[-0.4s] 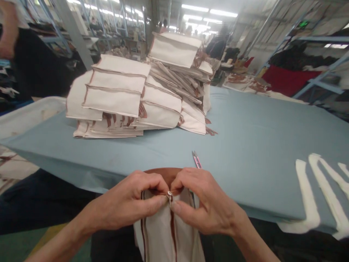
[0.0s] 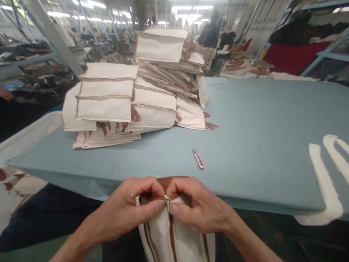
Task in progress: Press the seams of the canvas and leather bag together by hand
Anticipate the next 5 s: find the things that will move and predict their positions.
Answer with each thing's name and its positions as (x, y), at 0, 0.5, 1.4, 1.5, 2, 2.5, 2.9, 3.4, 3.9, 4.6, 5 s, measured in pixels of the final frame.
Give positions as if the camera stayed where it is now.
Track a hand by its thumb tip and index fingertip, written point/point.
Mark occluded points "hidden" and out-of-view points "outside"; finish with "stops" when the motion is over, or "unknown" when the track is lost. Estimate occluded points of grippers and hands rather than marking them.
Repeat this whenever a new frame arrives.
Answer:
cream canvas bag with brown leather trim: (173, 227) (172, 234) (150, 238) (149, 238) (160, 244) (169, 250) (173, 247) (173, 245) (172, 241) (174, 233) (168, 237)
left hand: (160, 201)/(158, 211) (158, 198)/(158, 207) (144, 201)/(138, 210) (145, 200)/(138, 209) (149, 205)/(146, 220) (149, 219)/(150, 224) (156, 210)/(161, 218) (165, 215)/(157, 219) (160, 209)/(161, 221) (168, 200)/(168, 214) (164, 202)/(162, 217)
right hand: (171, 209)/(172, 208) (166, 202)/(168, 208) (144, 206)/(158, 212) (146, 206)/(159, 211) (159, 212)/(168, 217) (163, 213)/(171, 221) (168, 211)/(172, 220) (171, 211)/(176, 219) (177, 212)/(172, 217) (176, 200)/(175, 209) (176, 199)/(174, 212)

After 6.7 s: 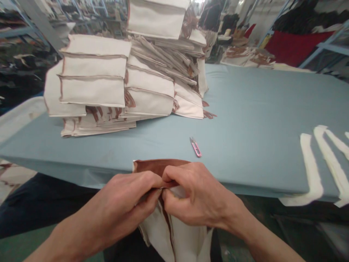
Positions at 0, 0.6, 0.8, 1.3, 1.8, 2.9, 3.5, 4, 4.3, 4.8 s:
cream canvas bag with brown leather trim: (172, 222) (173, 223) (170, 223) (165, 222) (170, 226) (158, 244) (160, 227) (163, 218) (161, 220) (148, 218)
left hand: (152, 188)/(159, 199) (154, 209)/(167, 212) (150, 200)/(158, 206) (158, 190)/(144, 211) (156, 197)/(155, 208) (148, 214)/(146, 223) (149, 211)/(147, 214) (150, 198)/(143, 202) (148, 193)/(147, 205) (147, 191)/(144, 206)
right hand: (170, 192)/(174, 196) (167, 208)/(170, 208) (170, 204)/(173, 208) (170, 193)/(169, 207) (172, 197)/(170, 205) (164, 213)/(171, 229) (177, 182)/(181, 194) (181, 177)/(188, 190) (181, 174)/(191, 188) (171, 179)/(171, 186)

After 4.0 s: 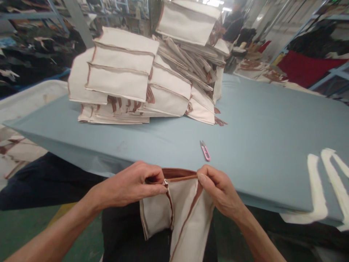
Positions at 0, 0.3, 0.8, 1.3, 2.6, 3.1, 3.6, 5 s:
cream canvas bag with brown leather trim: (177, 211) (177, 212) (166, 208) (167, 212) (169, 220) (176, 209) (183, 204) (164, 216)
left hand: (166, 190)/(157, 193) (166, 185)/(163, 197) (167, 182)/(162, 196) (166, 182)/(166, 193) (162, 193)/(164, 204) (176, 186)/(168, 200) (182, 186)/(172, 195) (155, 198)/(154, 204)
right hand: (196, 174)/(202, 188) (198, 172)/(205, 186) (189, 175)/(187, 182) (174, 187)/(184, 194) (177, 197)/(176, 206) (185, 188)/(182, 203) (186, 185)/(193, 196) (188, 177)/(191, 192)

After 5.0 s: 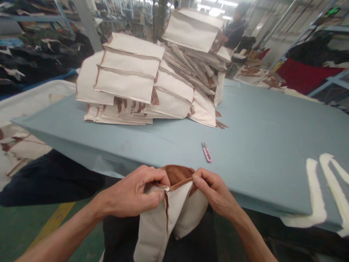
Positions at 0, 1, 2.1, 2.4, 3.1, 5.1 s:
cream canvas bag with brown leather trim: (169, 211) (162, 207) (182, 211) (182, 222) (167, 209) hidden
left hand: (161, 194)/(160, 200) (167, 187)/(158, 197) (181, 169)/(169, 175) (195, 183)/(174, 195) (174, 176)/(162, 201) unknown
right hand: (192, 175)/(195, 190) (166, 197)/(179, 200) (185, 162)/(188, 173) (187, 182)/(198, 194) (170, 197)/(173, 180) (343, 216)/(323, 213)

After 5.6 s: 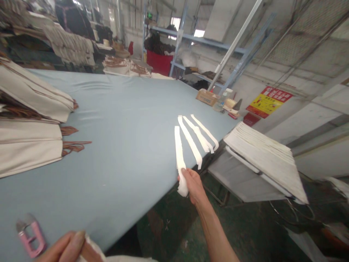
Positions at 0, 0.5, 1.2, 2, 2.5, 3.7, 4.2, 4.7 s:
cream canvas bag with brown leather trim: hidden outside outside outside outside (99, 249) (99, 253) outside
stack of white strips: (181, 159) (140, 169) (113, 184) (122, 179) stops
single white strip: hidden hidden hidden hidden (86, 209) (155, 157) (163, 149) (170, 140)
right hand: (179, 167)/(177, 174) (119, 180)/(121, 180) (68, 226)/(69, 229) (74, 219)/(70, 230) (88, 211)/(93, 218) (173, 132)/(171, 133) unknown

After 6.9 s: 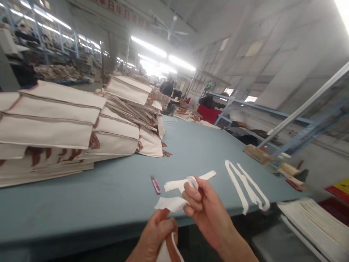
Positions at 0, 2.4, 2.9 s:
cream canvas bag with brown leather trim: (170, 251) (155, 257) (167, 237)
single white strip: (177, 202) (155, 244) (168, 226)
right hand: (192, 177)/(198, 193) (159, 239)/(153, 249) (172, 224)/(167, 229)

